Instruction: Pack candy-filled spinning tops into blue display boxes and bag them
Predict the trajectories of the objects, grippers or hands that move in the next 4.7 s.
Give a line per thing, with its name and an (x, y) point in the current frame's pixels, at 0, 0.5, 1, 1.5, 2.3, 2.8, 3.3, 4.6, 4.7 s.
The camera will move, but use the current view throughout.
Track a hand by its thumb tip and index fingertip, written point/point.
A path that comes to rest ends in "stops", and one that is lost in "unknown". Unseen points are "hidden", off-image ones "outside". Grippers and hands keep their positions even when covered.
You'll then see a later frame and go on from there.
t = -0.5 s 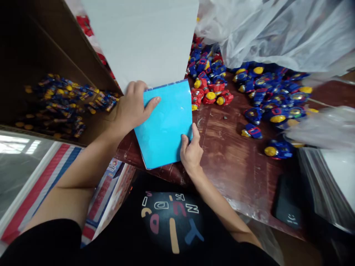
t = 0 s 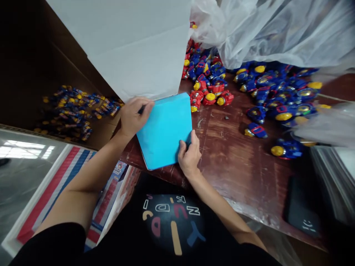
blue cardboard insert: (165, 132) (165, 126) (162, 135) (160, 137) (154, 124) stops
open display box with white lid: (150, 74) (150, 74) (150, 74) (150, 74) (151, 90) (148, 96) stops
red spinning top launcher: hidden hidden hidden hidden hidden (207, 98) (155, 133) (158, 122) (157, 121)
candy tube with yellow cap: hidden hidden hidden hidden hidden (117, 126) (137, 139) (140, 129) (140, 129)
left hand: (151, 103)/(150, 106) (132, 104)/(142, 98) (149, 109)/(147, 109) (176, 164)/(168, 141) (132, 107)/(133, 105) (122, 126)/(122, 120) (139, 142)/(143, 139) (139, 132)/(138, 127) (141, 136)/(139, 128)
right hand: (181, 142)/(189, 129) (182, 141)/(191, 128) (179, 145)/(175, 135) (153, 122)/(153, 116) (179, 106)/(188, 92) (194, 104)/(203, 94) (156, 142)/(148, 130) (148, 129)/(153, 116) (148, 124)/(153, 113)

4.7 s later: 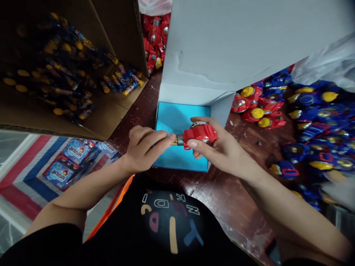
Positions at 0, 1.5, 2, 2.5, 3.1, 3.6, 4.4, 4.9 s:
red spinning top launcher: (199, 135) (176, 96) stops
red spinning top launcher: hidden (246, 139) (215, 160) (203, 140) (206, 143) (207, 157) (183, 123) (180, 118)
candy tube with yellow cap: hidden (171, 132) (171, 150) (165, 141) (170, 144) (170, 156) hidden hidden
left hand: (168, 147)/(173, 141) (160, 133)/(154, 131) (179, 156)/(179, 146) (172, 145)/(171, 140) (174, 149)/(177, 141) (178, 159)/(177, 159) (182, 157)/(164, 122) (151, 75)/(148, 75)
right hand: (190, 142)/(194, 119) (256, 135)/(239, 125) (208, 175)/(205, 157) (209, 157)/(200, 150) (206, 159)/(214, 122) (192, 168)/(200, 140) (179, 131)/(172, 115) (234, 110)/(247, 88)

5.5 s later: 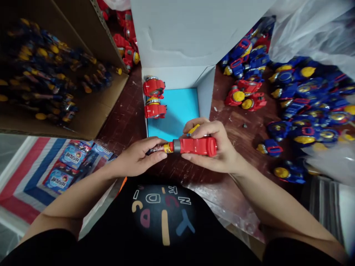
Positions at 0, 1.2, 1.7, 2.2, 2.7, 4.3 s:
red spinning top launcher: (197, 146) (160, 131) stops
red spinning top launcher: hidden hidden (245, 90) (241, 109) (217, 126) (202, 172)
candy tube with yellow cap: hidden hidden hidden (125, 111) (158, 156) (168, 169)
left hand: (167, 153)/(167, 152) (141, 126)/(132, 103) (146, 80)/(141, 84) (126, 112)/(126, 106) (162, 161)/(164, 152) (176, 174)/(174, 175)
right hand: (185, 157)/(192, 141) (161, 134)/(154, 126) (237, 96)/(252, 76) (229, 110)/(241, 103) (200, 139)/(202, 130) (209, 174)/(210, 167)

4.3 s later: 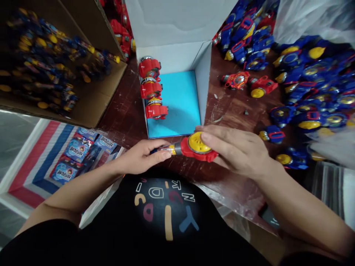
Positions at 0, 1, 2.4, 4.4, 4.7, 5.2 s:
red spinning top launcher: (197, 146) (163, 137) stops
red spinning top launcher: (236, 80) (243, 72) (196, 112) (209, 133) stops
red spinning top launcher: (262, 86) (262, 86) (262, 86) (258, 84) (281, 76) (201, 114)
candy tube with yellow cap: hidden hidden (163, 116) (195, 134) stops
candy tube with yellow cap: hidden hidden (115, 65) (130, 88) (124, 84) (174, 107)
left hand: (172, 154)/(171, 157) (116, 63)/(106, 57) (161, 118)/(171, 103) (130, 74)/(123, 75) (131, 86)/(129, 82) (176, 116)/(183, 103)
right hand: (205, 153)/(203, 138) (221, 86)/(234, 59) (183, 122)/(182, 99) (240, 78)/(262, 79) (251, 82)/(270, 70) (192, 115)/(197, 104)

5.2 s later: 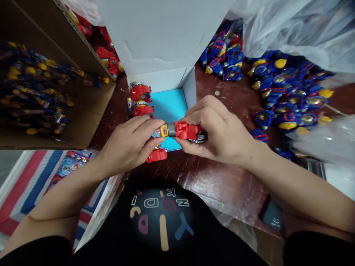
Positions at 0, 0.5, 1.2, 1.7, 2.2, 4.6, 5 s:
red spinning top launcher: (187, 132) (212, 117) (194, 121) (198, 125) stops
blue spinning top launcher: hidden hidden hidden (262, 139) (238, 110) (166, 90) (166, 90)
blue spinning top launcher: hidden hidden hidden hidden hidden (270, 121) (214, 135)
candy tube with yellow cap: (159, 132) (169, 124) hidden hidden (177, 133) hidden hidden
candy tube with yellow cap: hidden hidden hidden hidden hidden (97, 103) (166, 141)
left hand: (163, 138)/(168, 126) (171, 131)/(175, 113) (121, 97)/(116, 87) unknown
right hand: (176, 138)/(180, 126) (211, 134)/(230, 86) (206, 126)/(194, 122) (246, 138)/(248, 131) (223, 120)/(234, 87) (262, 113)/(269, 114) (206, 152)/(207, 120)

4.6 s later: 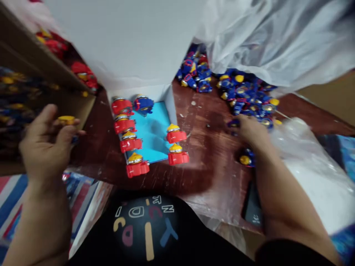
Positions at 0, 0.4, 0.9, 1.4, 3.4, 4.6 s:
blue spinning top launcher: (236, 126) (178, 155) (155, 152) (158, 127) (144, 120) (144, 120)
blue spinning top launcher: hidden hidden hidden hidden (225, 149) (169, 137)
candy tube with yellow cap: (68, 122) (140, 157) (129, 158) (121, 142) hidden hidden
candy tube with yellow cap: hidden hidden hidden hidden (136, 147) (126, 149)
left hand: (76, 130)/(52, 109) (146, 162)/(154, 149) (128, 162)/(131, 161) (121, 156)/(120, 135) (148, 163)/(151, 147) (130, 153)/(137, 131)
right hand: (228, 119)/(234, 120) (174, 166)/(163, 142) (144, 174)/(147, 138) (147, 141)/(146, 106) (217, 167)/(237, 148) (174, 152)/(174, 120)

